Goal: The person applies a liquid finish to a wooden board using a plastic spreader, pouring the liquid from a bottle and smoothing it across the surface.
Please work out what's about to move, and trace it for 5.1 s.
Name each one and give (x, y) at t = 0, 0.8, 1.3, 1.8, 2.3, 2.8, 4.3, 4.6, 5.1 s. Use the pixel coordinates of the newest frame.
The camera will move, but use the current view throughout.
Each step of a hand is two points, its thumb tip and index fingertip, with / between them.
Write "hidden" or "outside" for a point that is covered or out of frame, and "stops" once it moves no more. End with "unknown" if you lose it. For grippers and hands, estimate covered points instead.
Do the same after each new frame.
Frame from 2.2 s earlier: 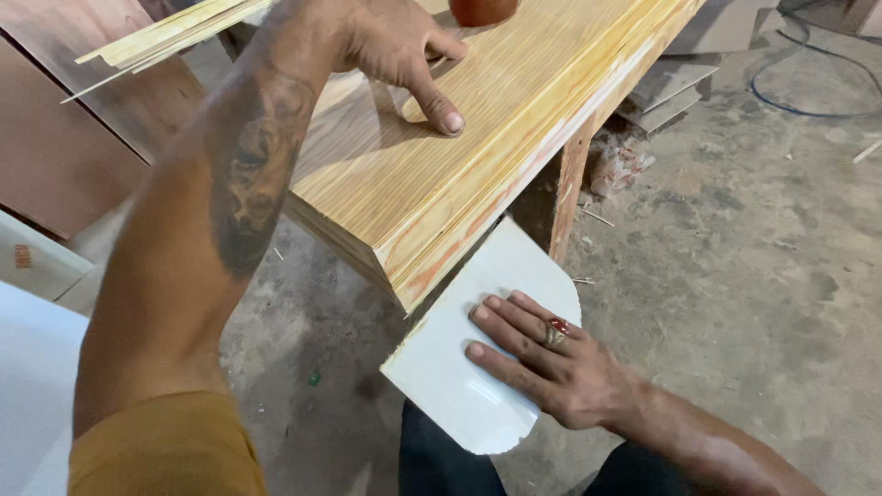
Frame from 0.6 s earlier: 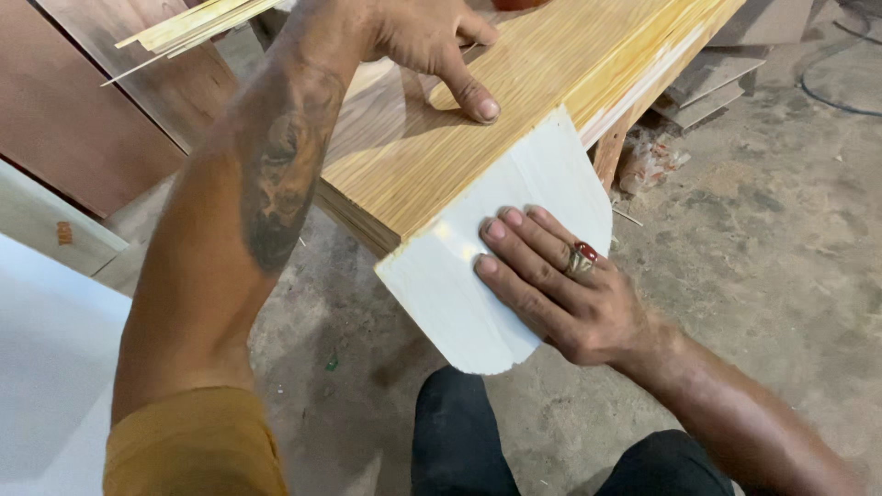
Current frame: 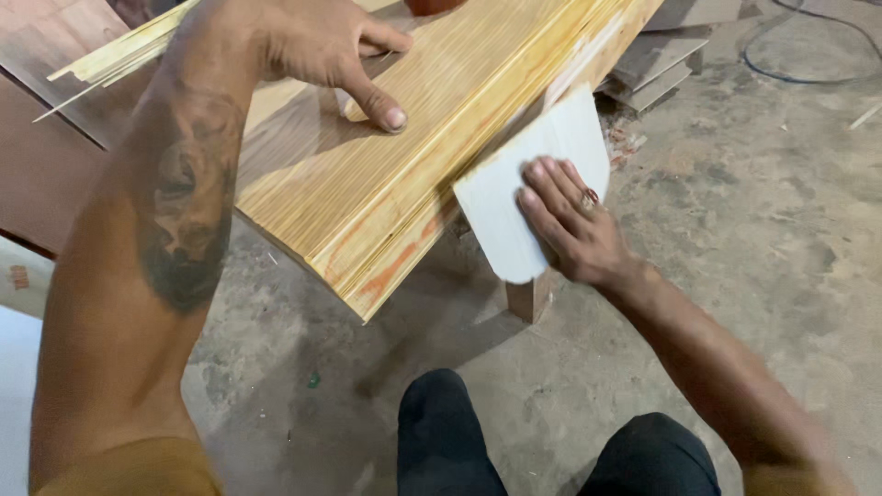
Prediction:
white plastic spreader: (532, 182) (518, 223) (507, 216) (501, 247) (473, 257) (444, 325) (506, 177) (591, 249) outside
left hand: (402, 123)/(410, 74) (399, 128)/(410, 45) (399, 127)/(424, 80) (395, 125)/(405, 39) (390, 117)/(394, 30) (391, 120)/(401, 36) (416, 142)/(416, 35) (436, 73)/(413, 11) outside
right hand: (516, 219)/(520, 195) (526, 266)/(500, 242) (498, 244)/(496, 229) (509, 284)/(489, 263) (477, 291)/(465, 275) (460, 368)/(445, 324) (491, 244)/(510, 197) (627, 262)/(623, 248) outside

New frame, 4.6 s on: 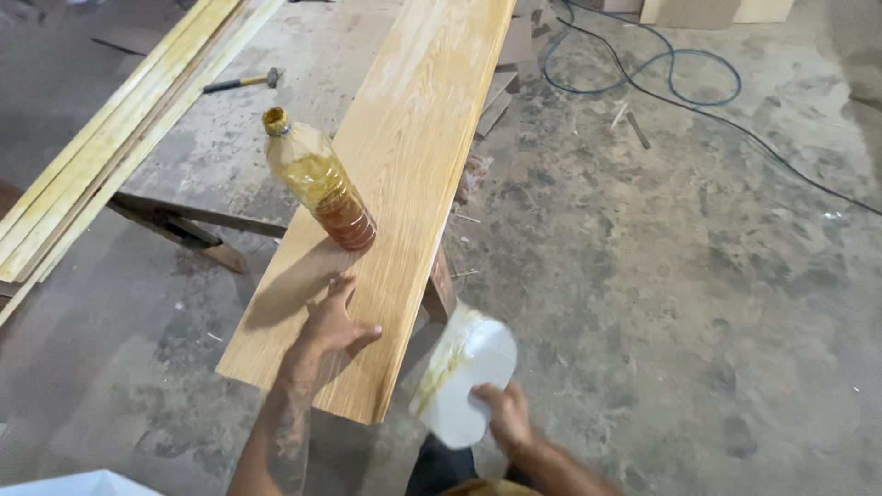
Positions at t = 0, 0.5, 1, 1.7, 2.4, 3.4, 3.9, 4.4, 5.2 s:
white plastic spreader: (464, 375) (526, 309) (532, 284) (560, 279) (565, 282) (546, 283) (541, 280) (564, 262) (588, 259)
clear plastic bottle of amber finish: (321, 183) (325, 187) (344, 192) (432, 204) (399, 221) (381, 216) (380, 219) (387, 229) (444, 211)
left hand: (382, 322)/(350, 267) (357, 170)/(264, 148) (369, 164)/(315, 139) (475, 202)/(435, 138) (441, 236)/(478, 193) (424, 226)/(458, 195) (424, 230)/(454, 192) (435, 236)/(462, 195) (517, 197)/(511, 134)
right hand: (476, 386)/(476, 363) (545, 334)/(537, 308) (551, 305)/(547, 281) (578, 294)/(582, 271) (572, 295)/(581, 273) (555, 290)/(567, 270) (550, 296)/(560, 272) (570, 276)/(588, 257) (618, 294)/(592, 250)

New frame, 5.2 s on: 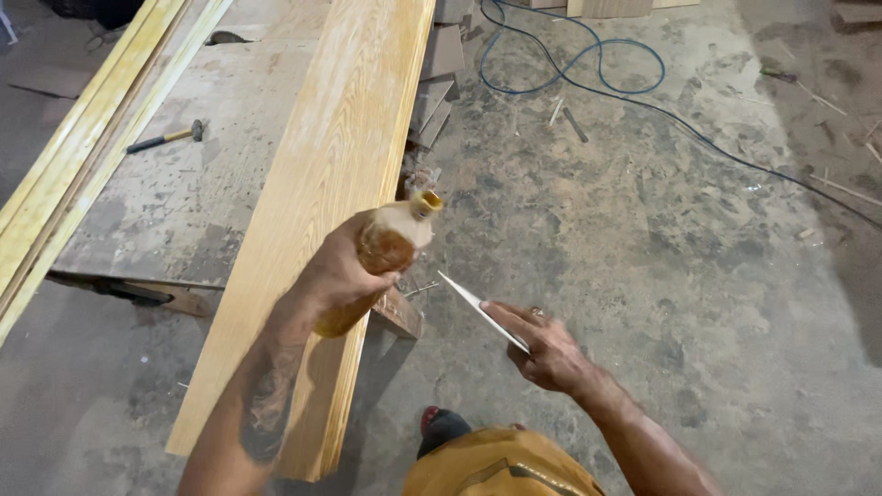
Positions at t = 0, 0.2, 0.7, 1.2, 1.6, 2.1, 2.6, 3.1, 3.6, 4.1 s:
white plastic spreader: (485, 313) (490, 313) (481, 227) (440, 241) (417, 241) (384, 255) (405, 259) (405, 258) (416, 269) (405, 297)
clear plastic bottle of amber finish: (375, 259) (366, 237) (282, 202) (259, 206) (264, 210) (294, 231) (302, 234) (306, 237) stops
left hand: (403, 278)/(395, 216) (400, 261)/(366, 201) (310, 202)/(258, 186) (311, 216)/(249, 215) (330, 232)/(279, 235) (325, 234)/(283, 236) stops
right hand: (516, 340)/(485, 306) (506, 330)/(497, 300) (501, 241)/(485, 218) (451, 256)/(441, 242) (424, 253)/(414, 241) (393, 270)/(383, 270) (408, 271)/(401, 270) (410, 271)/(404, 271) (423, 282)/(411, 280) (407, 306)/(403, 309)

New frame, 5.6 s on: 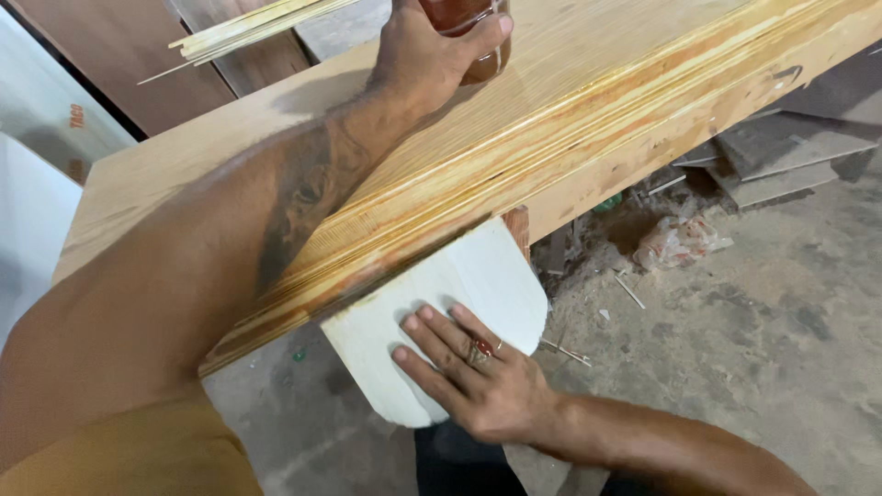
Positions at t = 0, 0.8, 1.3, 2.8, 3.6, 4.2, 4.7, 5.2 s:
white plastic spreader: (437, 322) (418, 351) (634, 152) (636, 143) (724, 77) (718, 90) (723, 132) (737, 111)
clear plastic bottle of amber finish: (470, 30) (467, 38) (452, 14) outside outside stops
left hand: (504, 19)/outside (500, 27)/outside (485, 23)/outside stops
right hand: (429, 370)/(394, 339) (399, 401)/(372, 373) (583, 185)/(593, 180) (618, 176)/(611, 160) (673, 127)/(699, 95) (664, 149)/(706, 92) (652, 188)/(707, 143) (710, 134)/(734, 105)

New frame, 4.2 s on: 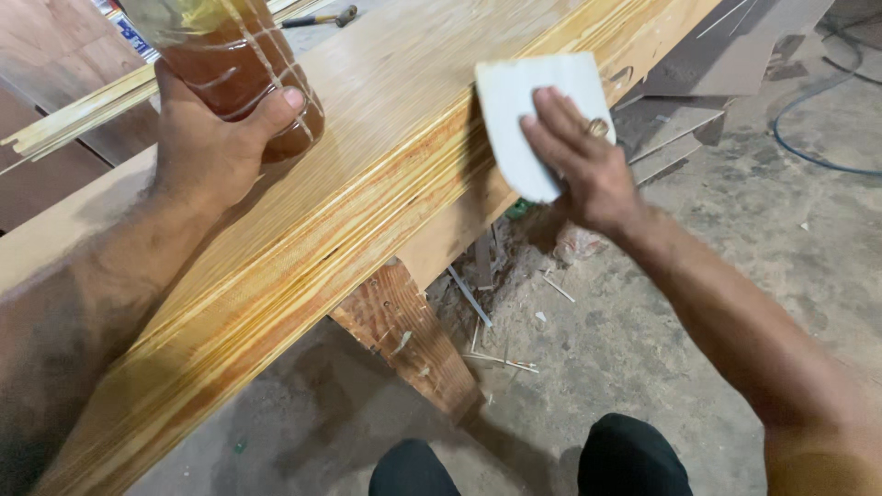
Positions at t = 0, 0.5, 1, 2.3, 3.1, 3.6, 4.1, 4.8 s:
white plastic spreader: (546, 121) (560, 160) (569, 136) (231, 439) (340, 241) outside outside outside
clear plastic bottle of amber finish: (234, 66) (234, 71) (237, 68) outside outside stops
left hand: (294, 101)/(215, 59) (289, 96)/(214, 51) (290, 98)/(210, 55) (304, 81)/(225, 47) (222, 200)/(183, 158) outside/(15, 293) (11, 433)/(118, 309) outside/(79, 317)
right hand: (520, 179)/(531, 128) (517, 221)/(545, 176) (557, 157)/(559, 135) outside/(204, 480) (310, 325)/(350, 208) outside outside outside

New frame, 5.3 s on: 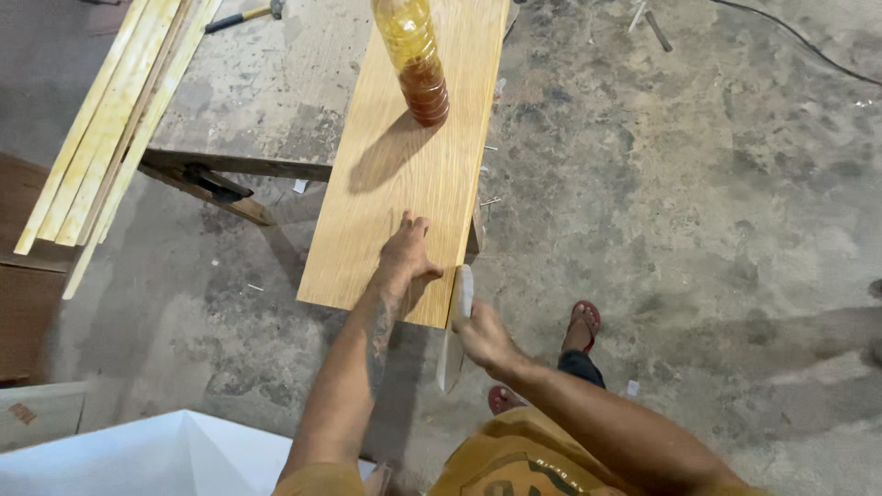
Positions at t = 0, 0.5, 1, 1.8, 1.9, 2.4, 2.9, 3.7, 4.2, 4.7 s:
white plastic spreader: (456, 328) (477, 318) (634, 188) outside outside outside outside outside outside outside
clear plastic bottle of amber finish: (412, 58) (412, 58) (412, 58) outside outside outside outside outside outside outside
left hand: (440, 278)/(426, 232) (439, 280)/(422, 228) (440, 227)/(413, 221) unknown
right hand: (458, 322)/(453, 313) (500, 310)/(492, 300) (658, 188)/(652, 185) outside outside outside outside outside outside outside

